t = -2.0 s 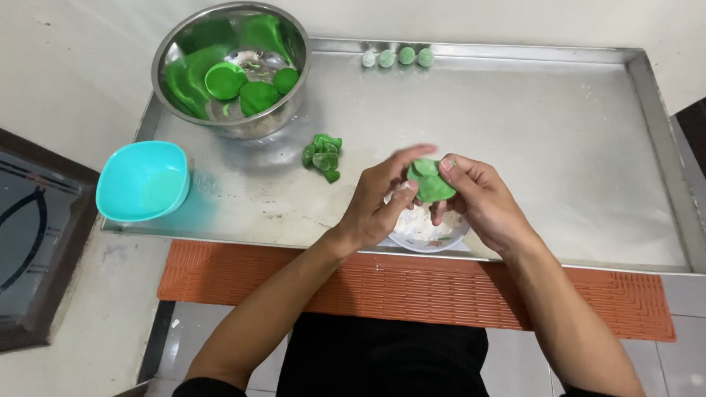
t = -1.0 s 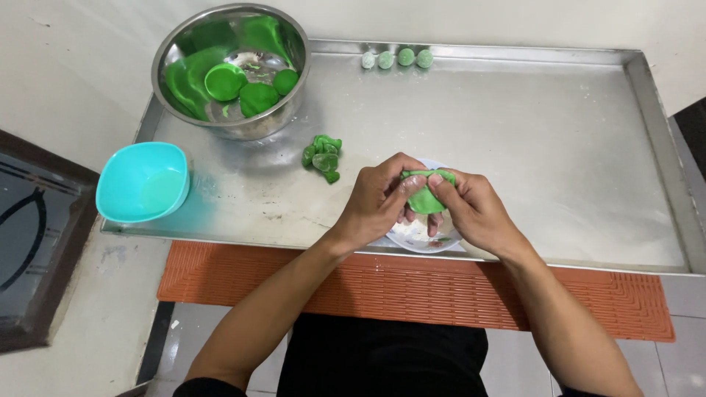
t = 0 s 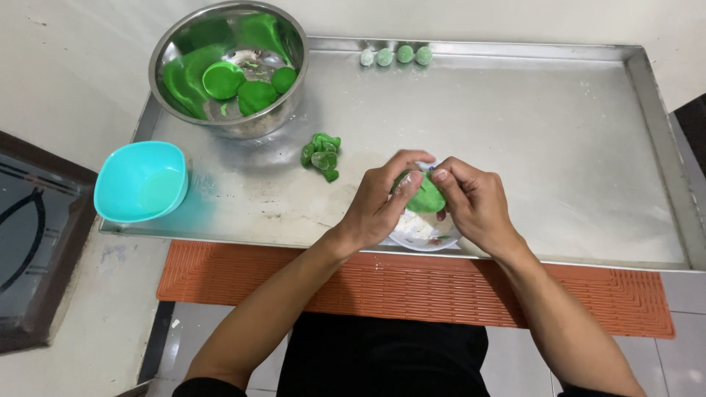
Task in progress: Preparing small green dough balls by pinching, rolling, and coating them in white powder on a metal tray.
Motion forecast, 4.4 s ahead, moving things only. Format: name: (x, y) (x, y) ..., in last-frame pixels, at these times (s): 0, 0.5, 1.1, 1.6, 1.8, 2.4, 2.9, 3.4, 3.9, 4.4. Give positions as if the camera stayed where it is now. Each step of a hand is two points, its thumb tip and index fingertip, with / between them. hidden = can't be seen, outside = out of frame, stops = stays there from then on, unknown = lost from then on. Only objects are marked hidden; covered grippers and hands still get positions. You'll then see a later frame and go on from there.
green dough piece: (424, 191) (426, 194) (427, 187) (421, 186) (424, 184) (442, 194) (430, 190) (430, 173) stops
left hand: (415, 175)/(431, 163) (412, 173)/(428, 167) (419, 175)/(432, 155) (411, 171)/(416, 172) (422, 178)/(431, 169) (430, 185)/(437, 172) (428, 180)/(428, 155) (409, 169)/(429, 155) (424, 181)/(433, 152) (415, 172)/(426, 175)
right hand: (437, 171)/(431, 193) (428, 181)/(428, 189) (435, 172)/(427, 179) (426, 180)/(420, 184) (432, 179)/(427, 184) (435, 178)/(441, 202) (433, 180)/(426, 185) (436, 179)/(432, 160) (436, 180)/(433, 188) (436, 182)/(436, 172)

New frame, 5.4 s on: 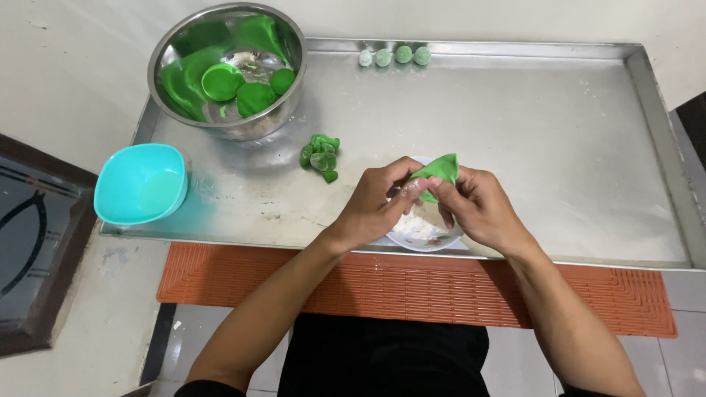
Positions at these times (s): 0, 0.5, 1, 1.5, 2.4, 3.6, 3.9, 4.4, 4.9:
green dough piece: (435, 176) (434, 181) (430, 199) (420, 190) (420, 185) (427, 177) (427, 182) (421, 201) (427, 187)
left hand: (423, 182)/(435, 181) (441, 203)/(438, 164) (436, 202)/(433, 197) (405, 174)/(417, 185) (405, 168)/(424, 166) (416, 175)/(427, 167) (418, 181)/(429, 172) (421, 181)/(429, 186) (419, 181)/(420, 160)
right hand: (431, 182)/(435, 203) (450, 166)/(442, 173) (442, 173)/(436, 181) (425, 185)/(431, 209) (414, 202)/(414, 200) (414, 193)/(418, 209) (429, 196)/(445, 226) (423, 198)/(443, 219) (417, 199)/(417, 192)

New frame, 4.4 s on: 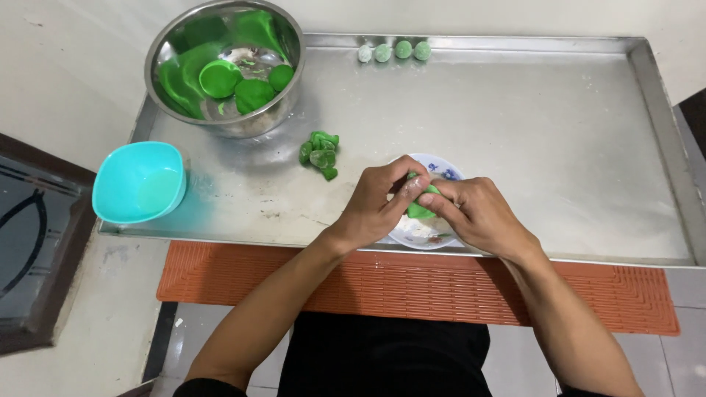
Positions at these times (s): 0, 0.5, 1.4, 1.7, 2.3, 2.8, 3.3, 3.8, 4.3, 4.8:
green dough piece: (421, 198) (428, 185) (423, 188) (429, 181) (429, 178) (433, 185) (434, 179) (427, 187) (428, 190) (426, 185)
left hand: (421, 179)/(429, 183) (419, 179)/(420, 158) (415, 174)/(425, 180) (425, 180)/(430, 169) (428, 181)/(431, 161) (435, 185)/(437, 165) (427, 176)/(433, 163) (425, 172)/(435, 161) (428, 176)/(436, 167) (416, 170)/(423, 182)
right hand: (423, 196)/(444, 217) (417, 197)/(417, 190) (426, 183)/(429, 188) (438, 177)/(435, 198) (445, 169)/(444, 194) (444, 176)/(445, 193) (448, 171)/(442, 169) (439, 176)/(439, 183) (445, 173)/(443, 173) (432, 179)/(433, 180)

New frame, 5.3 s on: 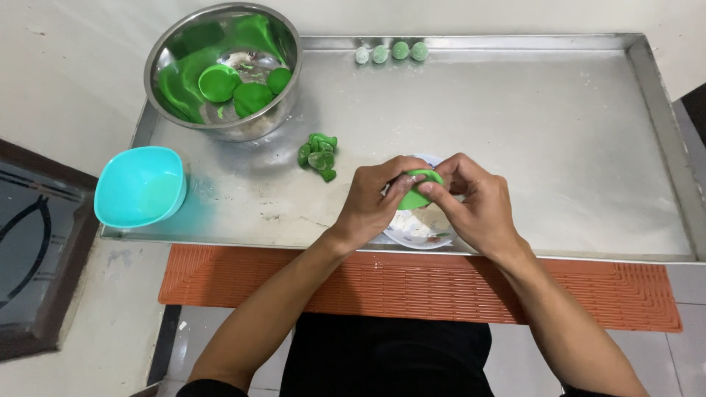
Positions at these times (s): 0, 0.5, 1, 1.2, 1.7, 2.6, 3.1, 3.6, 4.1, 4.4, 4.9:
left hand: (418, 171)/(436, 167) (419, 177)/(427, 176) (419, 170)/(433, 167) (414, 172)/(427, 141) (417, 171)/(430, 163) (412, 174)/(423, 179) (418, 170)/(424, 173) (417, 173)/(420, 173) (415, 172)/(419, 180) (426, 184)/(422, 146) (427, 180)/(423, 153)
right hand: (422, 185)/(430, 179) (428, 179)/(435, 165) (424, 183)/(428, 173) (435, 173)/(432, 182) (432, 179)/(430, 181) (434, 177)/(434, 168) (445, 169)/(433, 160) (443, 171)/(438, 152) (440, 170)/(433, 159) (445, 171)/(438, 172) (442, 171)/(440, 178)

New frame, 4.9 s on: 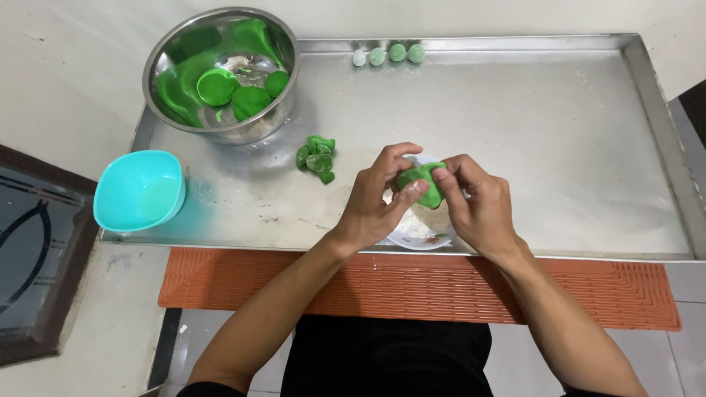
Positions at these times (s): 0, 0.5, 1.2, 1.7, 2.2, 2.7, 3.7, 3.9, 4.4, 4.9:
green dough piece: (422, 183) (425, 181) (430, 173) (439, 180) (429, 179) (417, 183) (423, 175) (420, 179) (431, 171) (423, 173)
left hand: (424, 181)/(420, 154) (420, 177)/(422, 153) (426, 187)/(434, 166) (436, 193)/(435, 179) (427, 191)/(433, 174) (420, 180)/(432, 173) (414, 177)/(422, 173) (409, 177)/(414, 188) (411, 178)/(427, 163) (408, 170)/(422, 145)
right hand: (440, 172)/(437, 179) (442, 170)/(439, 171) (450, 156)/(423, 154) (439, 169)/(430, 170) (440, 172)/(438, 171) (432, 172)/(433, 179) (449, 160)/(433, 174) (425, 181)/(418, 172) (455, 149)/(426, 150) (443, 157)/(408, 161)

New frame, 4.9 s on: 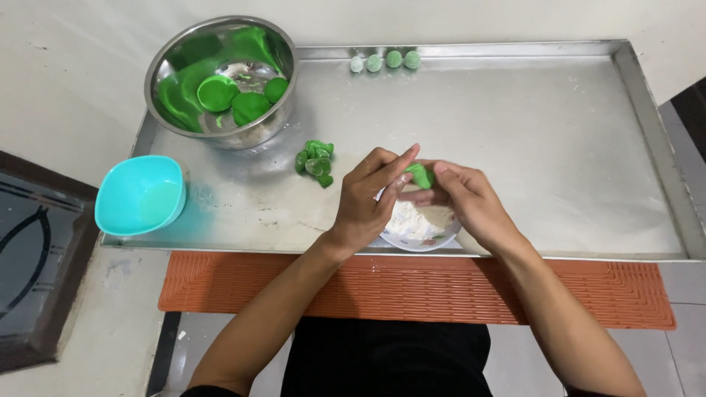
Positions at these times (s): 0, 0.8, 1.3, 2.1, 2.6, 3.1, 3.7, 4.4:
green dough piece: (419, 175) (439, 186) (431, 186) (426, 192) (427, 184) (426, 197) stops
left hand: (404, 172)/(418, 148) (435, 207)/(436, 163) (435, 204)/(438, 161) (426, 197)/(436, 167) (426, 197)/(430, 154) (418, 188)/(440, 165) (417, 186)/(424, 200) (427, 193)/(429, 158)
right hand: (439, 159)/(405, 164) (431, 176)/(430, 206) (429, 188)/(424, 205) (429, 182)/(426, 209) (430, 184)/(438, 214) (426, 185)/(434, 223) (429, 186)/(439, 213) (429, 184)/(444, 217)

